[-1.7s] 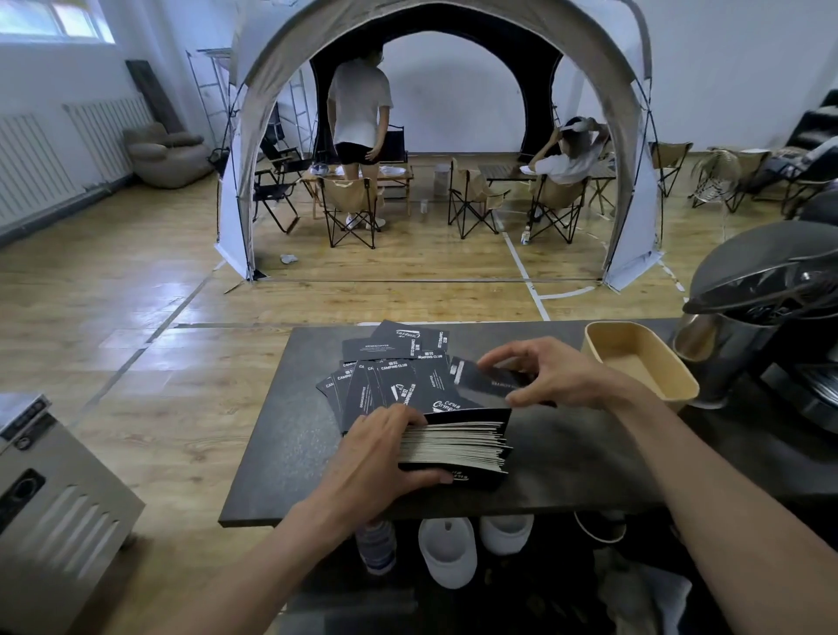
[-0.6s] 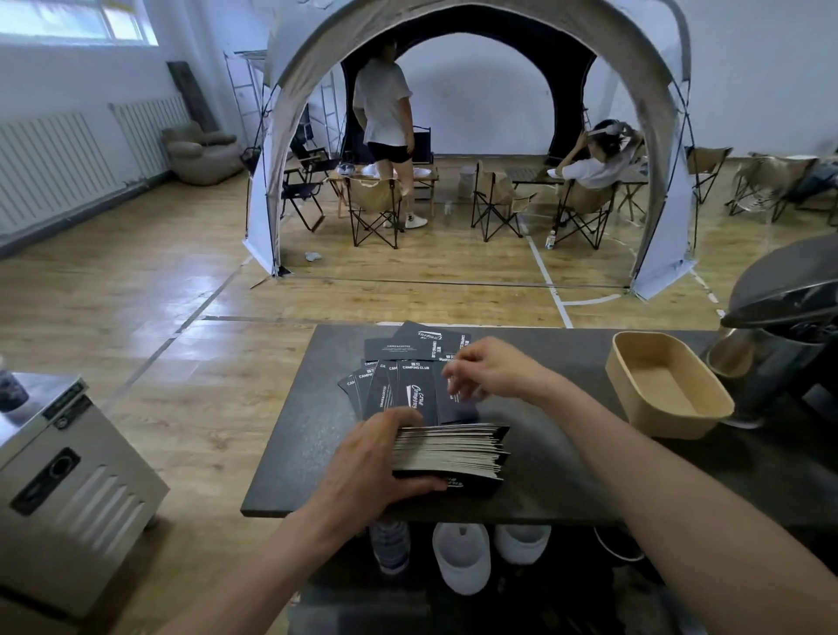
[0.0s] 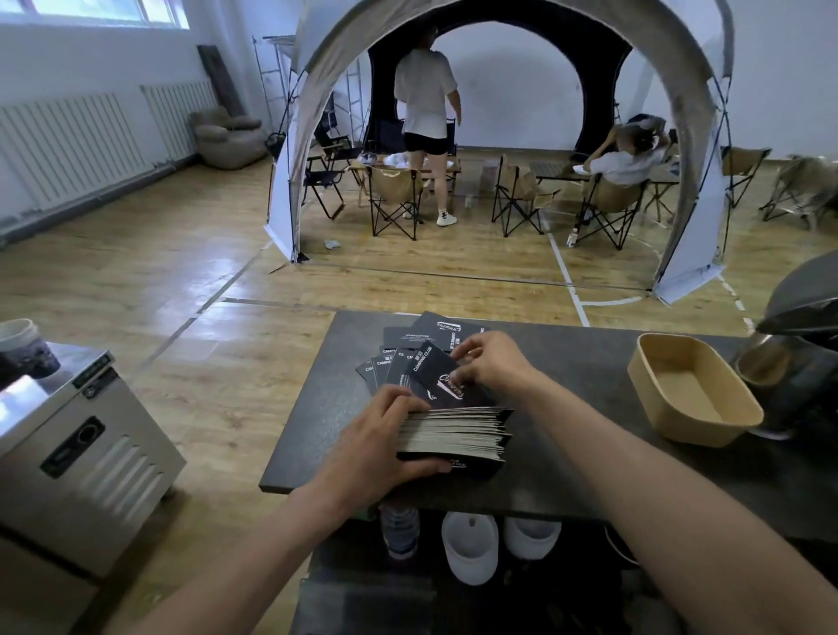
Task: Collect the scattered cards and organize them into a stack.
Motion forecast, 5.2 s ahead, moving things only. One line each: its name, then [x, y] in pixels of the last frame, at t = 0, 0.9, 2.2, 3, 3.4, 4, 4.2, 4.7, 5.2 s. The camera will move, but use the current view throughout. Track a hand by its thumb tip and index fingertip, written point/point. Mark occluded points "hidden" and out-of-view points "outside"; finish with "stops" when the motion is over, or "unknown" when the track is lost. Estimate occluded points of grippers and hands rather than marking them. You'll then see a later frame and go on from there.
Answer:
stack of black cards: [448, 437] [448, 434] [458, 436] [431, 436] [409, 435] [450, 428] [460, 428] stops
left hand: [450, 467]/[428, 407] [450, 463]/[434, 404] [457, 468]/[444, 400] [433, 464]/[416, 405] [406, 465]/[394, 407] [443, 455]/[436, 398] [457, 454]/[448, 397] [457, 458]/[457, 394] [460, 461]/[470, 394]
right hand: [453, 387]/[456, 365] [424, 401]/[454, 380] [497, 394]/[500, 373] [392, 391]/[424, 363] [381, 400]/[422, 370] [519, 413]/[525, 389] [540, 396]/[533, 387] [533, 387]/[538, 380] [555, 367]/[550, 366]

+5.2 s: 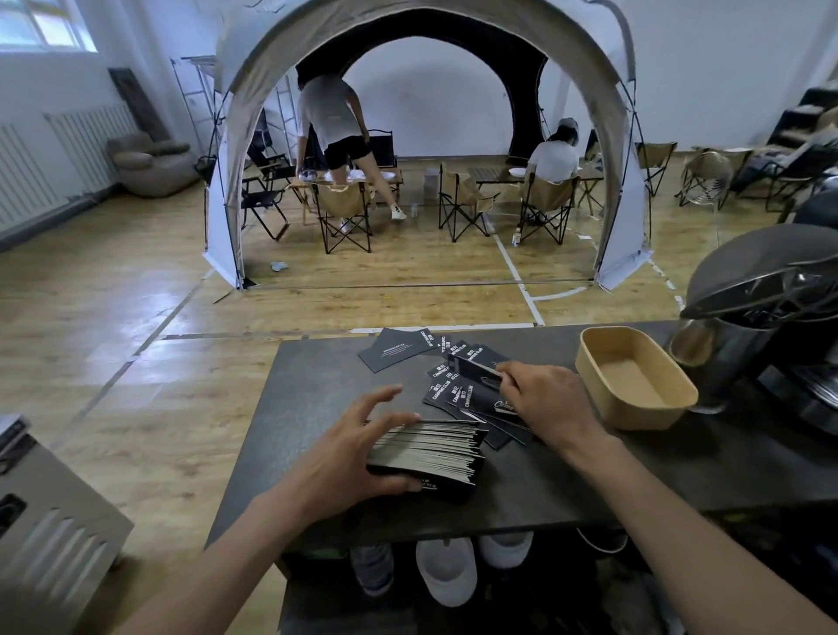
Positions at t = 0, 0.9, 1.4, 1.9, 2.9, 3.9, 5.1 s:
black printed card: hidden [486, 403] [508, 381] hidden hidden hidden hidden
left hand: [421, 489]/[423, 417] [429, 486]/[429, 417] [429, 485]/[431, 420] [430, 485]/[426, 413] [428, 483]/[420, 417] [430, 486]/[410, 387] [433, 471]/[420, 406]
right hand: [506, 375]/[501, 374] [511, 430]/[510, 415] [512, 387]/[521, 366] [476, 413]/[496, 400] [468, 422]/[484, 406] [445, 406]/[441, 420] [472, 407]/[478, 390]

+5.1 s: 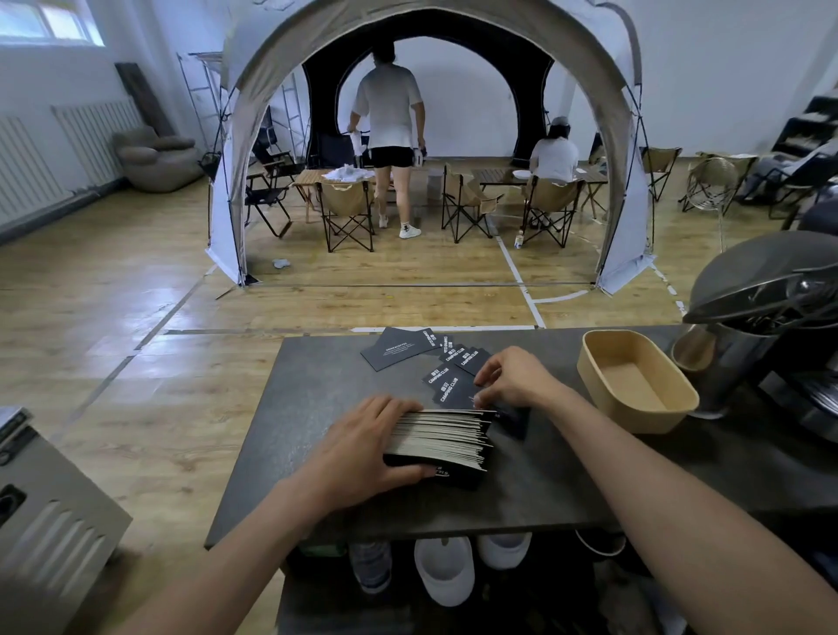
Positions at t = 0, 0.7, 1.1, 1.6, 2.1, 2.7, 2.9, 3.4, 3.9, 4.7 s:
black printed card: [475, 360] [475, 360] [475, 360] [475, 360] [476, 370] [458, 369] [454, 368] [442, 389] hidden hidden
black printed card: hidden hidden [424, 360] [424, 360] [424, 360] [424, 360] [424, 360] [424, 360] [442, 373] hidden
black printed card: [446, 378] [446, 378] [449, 386] [449, 396] hidden hidden hidden hidden hidden hidden
left hand: [434, 469]/[422, 405] [433, 473]/[422, 404] [436, 479]/[419, 398] [434, 484]/[415, 389] [435, 480]/[422, 403] [437, 472]/[425, 401] [439, 473]/[424, 397] [438, 475]/[421, 376] [427, 474]/[432, 390] [431, 466]/[414, 400]
right hand: [474, 407]/[479, 390] [450, 411]/[468, 397] [457, 410]/[474, 396] [471, 409]/[465, 397] [500, 396]/[506, 373] [477, 399]/[483, 380] [481, 399]/[478, 370] [463, 401]/[461, 415] [463, 399]/[460, 388] [428, 359]/[416, 330]

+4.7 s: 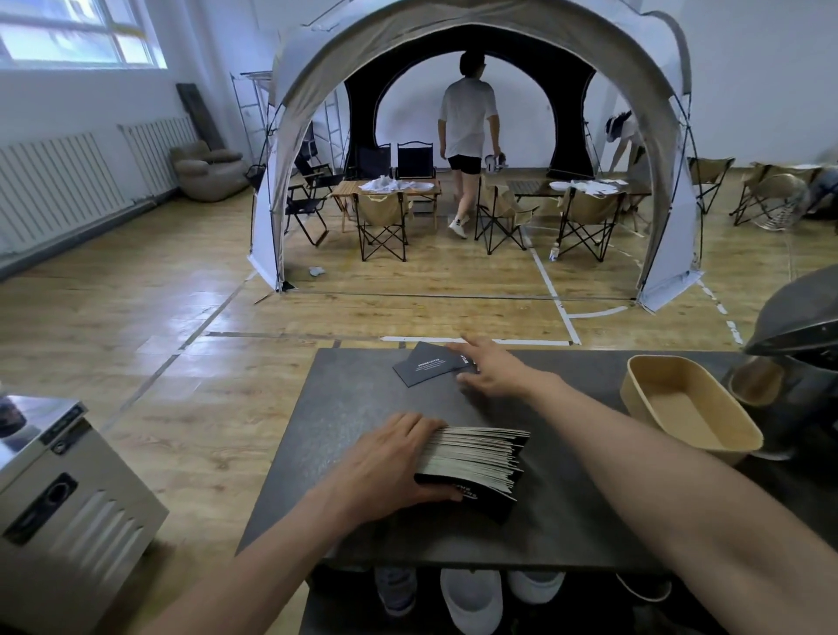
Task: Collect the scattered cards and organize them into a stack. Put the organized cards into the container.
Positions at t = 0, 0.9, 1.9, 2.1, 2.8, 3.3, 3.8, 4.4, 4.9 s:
stack of black cards: [467, 465] [460, 448] [459, 449] [458, 448] [460, 447] [460, 449] [456, 447] [471, 435] [478, 431]
black printed card: [443, 354] [470, 379] [543, 348] [516, 356] [478, 414] hidden hidden hidden hidden
black printed card: [429, 365] [468, 392] [524, 428] [524, 428] [519, 424] [515, 375] [471, 409] hidden hidden
left hand: [463, 493]/[447, 422] [459, 482]/[440, 405] [461, 485]/[440, 412] [460, 486]/[426, 383] [459, 486]/[449, 402] [460, 483]/[439, 413] [461, 480]/[427, 405] [482, 468]/[438, 378] [483, 478]/[447, 389]
right hand: [461, 378]/[450, 347] [485, 372]/[495, 381] [520, 389]/[543, 353] [500, 388]/[504, 364] [510, 437]/[528, 402] [527, 354]/[522, 362] [486, 398]/[485, 400] [485, 388]/[484, 390] [512, 384]/[504, 393]

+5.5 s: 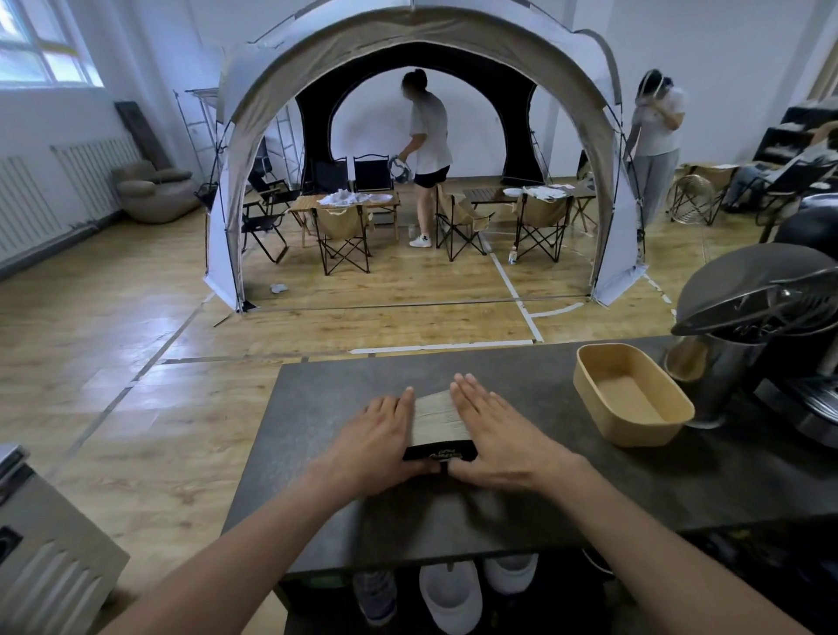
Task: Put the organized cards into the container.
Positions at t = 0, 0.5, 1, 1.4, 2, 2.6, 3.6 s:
stack of black cards: [437, 424] [438, 418] [449, 419] [431, 306] [460, 328] [439, 373] [433, 391]
tan rectangular container: [632, 393] [632, 393] [632, 393] [588, 380] [444, 405] stops
left hand: [443, 459]/[408, 381] [444, 450]/[421, 381] [448, 448]/[428, 394] [435, 335]/[406, 278] [457, 355]/[437, 297] [442, 392]/[430, 340] [440, 369]/[414, 338]
right hand: [445, 463]/[453, 382] [448, 442]/[454, 376] [491, 399]/[521, 357] [552, 383]/[542, 376] [500, 302]/[490, 298] [456, 347]/[453, 331] [439, 369]/[449, 346]

